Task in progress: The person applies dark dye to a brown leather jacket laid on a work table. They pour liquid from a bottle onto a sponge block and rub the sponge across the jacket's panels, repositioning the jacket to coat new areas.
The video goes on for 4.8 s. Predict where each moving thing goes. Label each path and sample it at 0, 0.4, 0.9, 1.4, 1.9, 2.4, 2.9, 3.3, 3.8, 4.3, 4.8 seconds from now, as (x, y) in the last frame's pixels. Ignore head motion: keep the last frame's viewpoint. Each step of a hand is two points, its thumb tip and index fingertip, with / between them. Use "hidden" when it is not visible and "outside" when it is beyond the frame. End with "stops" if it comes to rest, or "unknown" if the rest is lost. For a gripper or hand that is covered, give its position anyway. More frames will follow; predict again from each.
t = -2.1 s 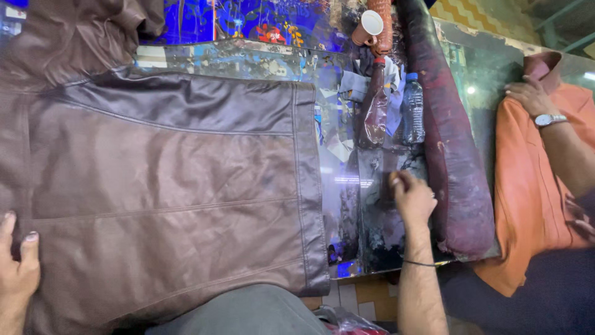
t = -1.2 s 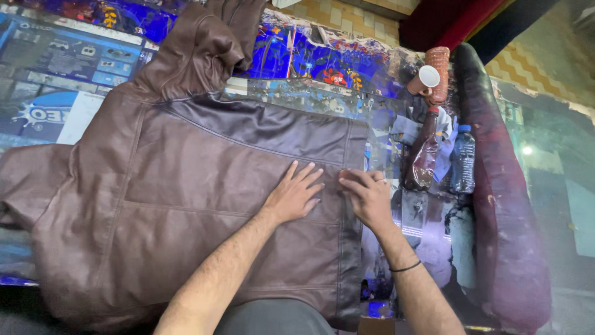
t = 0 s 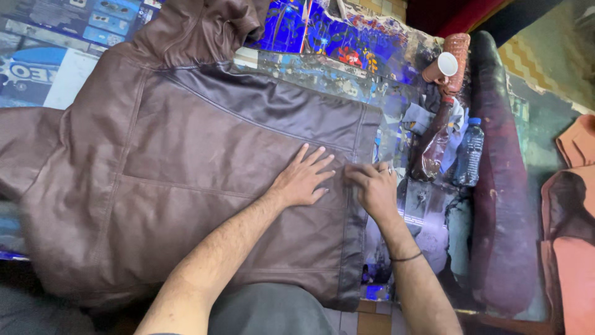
dye-stained sponge block: (354, 173) (352, 199) (350, 211) (339, 212) (360, 215) (359, 211) (364, 214) (380, 213) (352, 213) (343, 214) (380, 224)
left hand: (324, 194)/(333, 173) (326, 196)/(336, 176) (310, 214)/(323, 186) (300, 217)/(318, 186) stops
right hand: (357, 188)/(346, 180) (350, 211)/(344, 202) (349, 213)/(354, 207) (336, 210)/(343, 205) (349, 217)/(354, 210) (349, 225)/(347, 211) (354, 220)/(354, 211) (364, 219)/(367, 210) (347, 216)/(351, 210) (338, 215)/(342, 211) (372, 222)/(383, 216)

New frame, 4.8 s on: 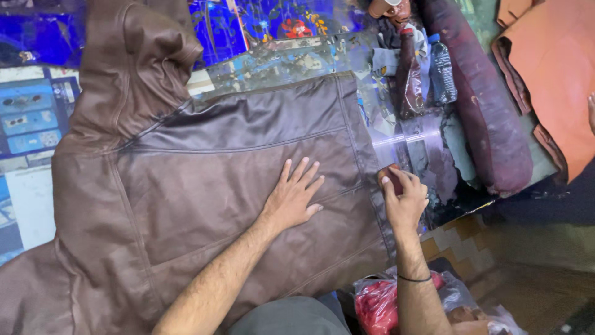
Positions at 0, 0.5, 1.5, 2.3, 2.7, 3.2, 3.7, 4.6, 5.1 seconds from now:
dye-stained sponge block: (390, 179) (364, 185) (354, 149) (369, 170) (376, 161) (362, 128) (387, 197) (384, 209) (460, 186)
plastic bottle of dark dye: (410, 74) (410, 74) (410, 74) (410, 74) (410, 74) (410, 74) (410, 74) (385, 85) (403, 164)
small red bottle cap: (406, 31) (406, 31) (406, 31) (406, 31) (406, 31) (406, 31) (406, 31) (388, 34) (414, 148)
left hand: (321, 209)/(322, 177) (334, 210)/(337, 175) (314, 203)/(310, 169) (312, 199)/(309, 166) (308, 198)/(305, 163) (299, 196)/(298, 162) (294, 163)/(290, 153) (380, 93)/(363, 66) (391, 172)/(385, 153)
right hand: (383, 181)/(389, 171) (364, 194)/(360, 183) (348, 166)/(337, 157) (360, 183)/(355, 174) (361, 173)/(358, 163) (349, 143)/(344, 133) (381, 202)/(382, 187) (375, 219)/(384, 204) (434, 196)/(454, 183)

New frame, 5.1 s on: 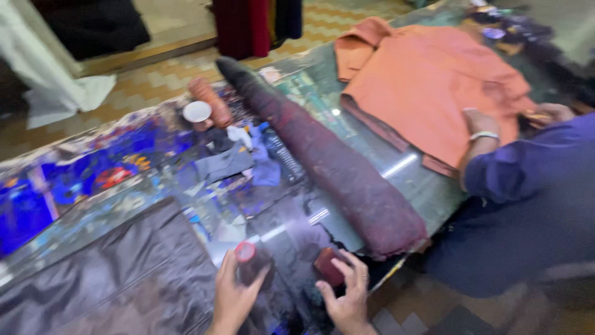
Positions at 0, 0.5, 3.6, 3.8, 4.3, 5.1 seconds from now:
plastic bottle of dark dye: (249, 268) (283, 324) hidden (281, 324) (283, 324) (276, 329)
small red bottle cap: (245, 251) (288, 322) hidden hidden (281, 223) (249, 207)
left hand: (265, 270)/(248, 252) (287, 307)/(284, 303) (282, 316)/(281, 302) (284, 318)/(282, 303) (302, 323)/(289, 300) (298, 329)/(285, 306)
right hand: (317, 283)/(332, 260) (296, 328)/(295, 320) unknown

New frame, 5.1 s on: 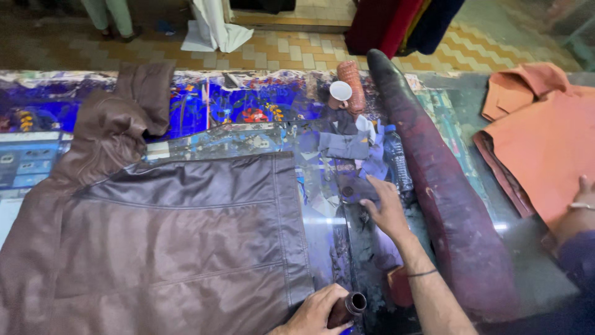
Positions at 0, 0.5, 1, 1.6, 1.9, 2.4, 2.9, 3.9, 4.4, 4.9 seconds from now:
dye-stained sponge block: (400, 287) (402, 286) (421, 310) (410, 304) (408, 304) (408, 304) stops
plastic bottle of dark dye: (340, 315) (346, 270) (344, 225) (330, 241) (330, 244) (327, 241) (326, 237) (324, 233) stops
left hand: (349, 326)/(346, 299) (356, 284)/(353, 255) (353, 236)/(354, 211) (346, 245)/(346, 224) (344, 249)/(343, 231) (342, 249)/(342, 230) (340, 244)/(340, 226) (340, 241)/(341, 223) stops
right hand: (363, 205)/(370, 179) (382, 293)/(404, 278) (400, 308)/(424, 306) (388, 306)/(411, 302) (386, 306)/(409, 302) (385, 306)/(408, 301) (384, 305)/(407, 299) stops

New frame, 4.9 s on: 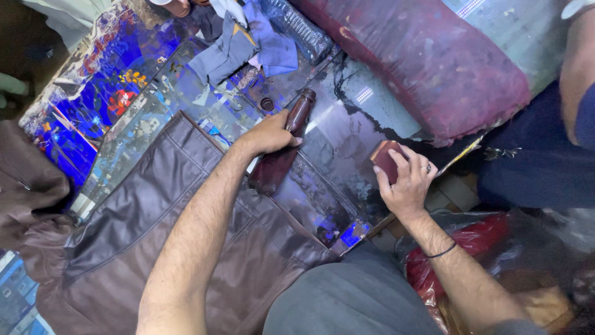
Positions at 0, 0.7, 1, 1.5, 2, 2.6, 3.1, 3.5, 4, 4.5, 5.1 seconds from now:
dye-stained sponge block: (388, 159) (386, 159) (386, 159) (386, 159) (386, 159) (387, 159) (386, 159) (388, 155) (342, 100) (387, 164) (374, 183)
plastic bottle of dark dye: (282, 145) (282, 145) (281, 145) (281, 145) (281, 144) (281, 144) (282, 145) (284, 145) (291, 146) (235, 75) (265, 53)
left hand: (299, 142)/(292, 122) (298, 141)/(291, 122) (298, 141)/(292, 123) (298, 141)/(292, 123) (298, 141)/(292, 123) (298, 141)/(292, 124) (299, 142)/(293, 123) (299, 144)/(295, 122) (304, 152)/(309, 121) (241, 62)/(227, 41) (265, 34)/(244, 37)
right hand: (377, 169)/(392, 151) (377, 170)/(391, 151) (377, 169)/(390, 151) (377, 169)/(390, 150) (377, 169)/(390, 150) (377, 169)/(390, 151) (377, 170)/(390, 151) (377, 163)/(394, 143) (353, 85)/(340, 86) (401, 150)/(383, 144) (384, 173)/(368, 164)

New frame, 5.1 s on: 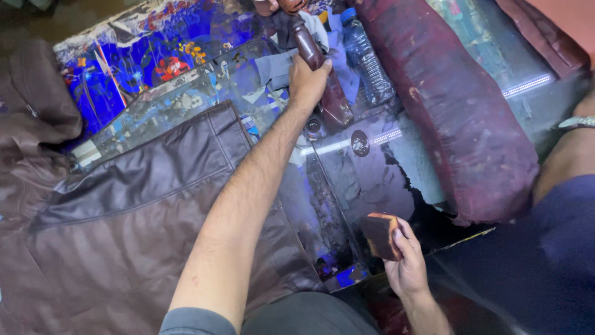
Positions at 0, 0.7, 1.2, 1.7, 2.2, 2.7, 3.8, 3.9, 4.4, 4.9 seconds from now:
brown leather jacket: (121, 256) (121, 256) (121, 256) (121, 256) (121, 256) (121, 256) (118, 252) (130, 247) (97, 258) (97, 258)
dye-stained sponge block: (383, 235) (394, 203) (395, 172) (392, 172) (401, 176) (385, 208) (318, 222) (316, 221) (274, 221) (251, 188)
left hand: (330, 62)/(307, 56) (335, 88)/(296, 68) (269, 215)/(257, 194) (262, 223)/(246, 207) (283, 238)/(279, 226) (298, 272)/(298, 245) (117, 329)/(94, 323) (116, 328)/(97, 322) (156, 271)/(152, 258) (187, 243)/(170, 206)
right hand: (396, 230)/(382, 216) (398, 204)/(403, 183) (385, 178)/(391, 162) (388, 177)/(389, 164) (397, 185)/(397, 172) (384, 213)/(388, 200) (334, 221)/(320, 204) (332, 220)/(319, 202) (271, 224)/(276, 207) (254, 200)/(242, 188)

